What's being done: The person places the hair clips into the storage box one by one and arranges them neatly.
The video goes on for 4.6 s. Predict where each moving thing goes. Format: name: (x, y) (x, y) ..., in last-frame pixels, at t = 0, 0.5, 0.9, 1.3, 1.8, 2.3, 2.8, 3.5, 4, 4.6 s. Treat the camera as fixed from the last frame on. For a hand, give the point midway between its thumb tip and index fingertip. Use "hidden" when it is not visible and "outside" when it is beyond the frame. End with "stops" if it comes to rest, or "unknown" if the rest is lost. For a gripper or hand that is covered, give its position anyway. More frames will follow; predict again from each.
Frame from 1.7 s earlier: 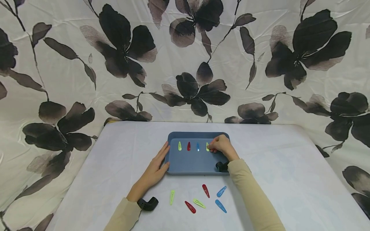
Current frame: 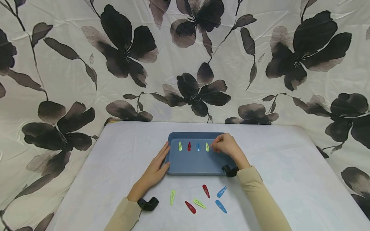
right hand: (206, 145) (202, 151) (199, 162) (199, 179) (200, 190) (197, 190) (197, 191) (199, 192) stops

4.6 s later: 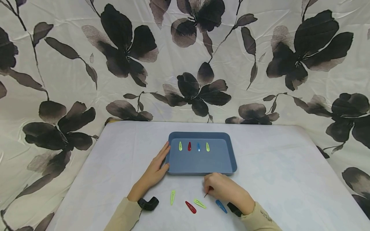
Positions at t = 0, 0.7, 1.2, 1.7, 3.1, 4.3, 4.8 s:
red hair clip: (208, 191) (207, 187) (205, 172) (207, 156) (217, 133) (216, 137) (215, 139)
right hand: (201, 191) (202, 189) (199, 175) (199, 158) (207, 136) (211, 140) (209, 142)

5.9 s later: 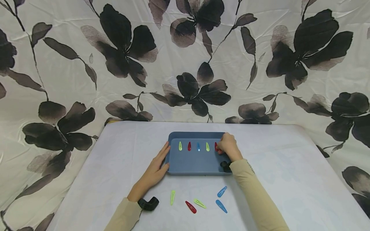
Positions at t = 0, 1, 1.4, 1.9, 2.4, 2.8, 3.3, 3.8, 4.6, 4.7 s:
lime green hair clip: (173, 197) (173, 197) (173, 197) (173, 197) (173, 197) (173, 197) (173, 199) (173, 200) (172, 181) (171, 178)
right hand: (212, 147) (209, 143) (194, 146) (173, 164) (166, 185) (166, 193) (166, 194) (169, 196) (168, 181) (168, 178)

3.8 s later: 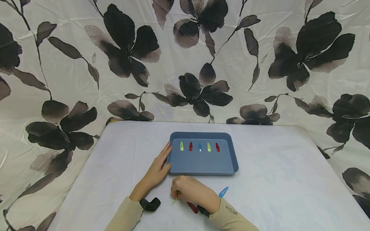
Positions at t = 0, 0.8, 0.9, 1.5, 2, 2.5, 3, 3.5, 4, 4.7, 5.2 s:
lime green hair clip: (175, 200) (174, 181) (173, 178) (177, 160) (181, 152) (182, 154) (182, 157) stops
right hand: (170, 196) (170, 181) (170, 178) (173, 161) (176, 150) (177, 153) (177, 156) (177, 158) (177, 159) (179, 159) (182, 157)

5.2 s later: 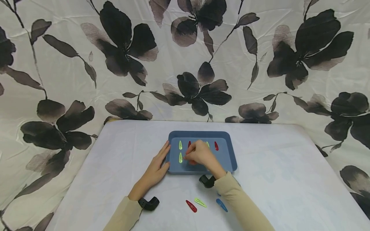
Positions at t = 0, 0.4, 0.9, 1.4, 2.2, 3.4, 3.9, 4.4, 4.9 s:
red hair clip: (191, 206) (191, 206) (191, 206) (191, 206) (191, 207) (187, 190) (187, 176) (187, 157) (188, 150)
right hand: (180, 157) (182, 163) (184, 184) (185, 199) (183, 204) (179, 188) (180, 173) (181, 155) (183, 150)

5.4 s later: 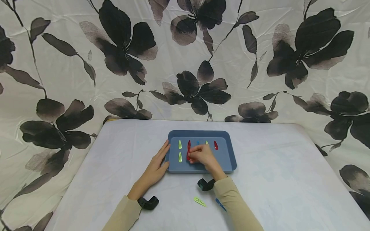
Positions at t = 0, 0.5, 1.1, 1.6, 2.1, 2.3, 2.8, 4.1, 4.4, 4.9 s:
lime green hair clip: (200, 201) (200, 201) (200, 201) (200, 201) (200, 201) (200, 201) (200, 201) (198, 200) (197, 198) (196, 194)
right hand: (183, 153) (183, 155) (184, 155) (185, 156) (188, 153) (189, 153) (193, 162) (195, 202) (195, 201) (194, 196)

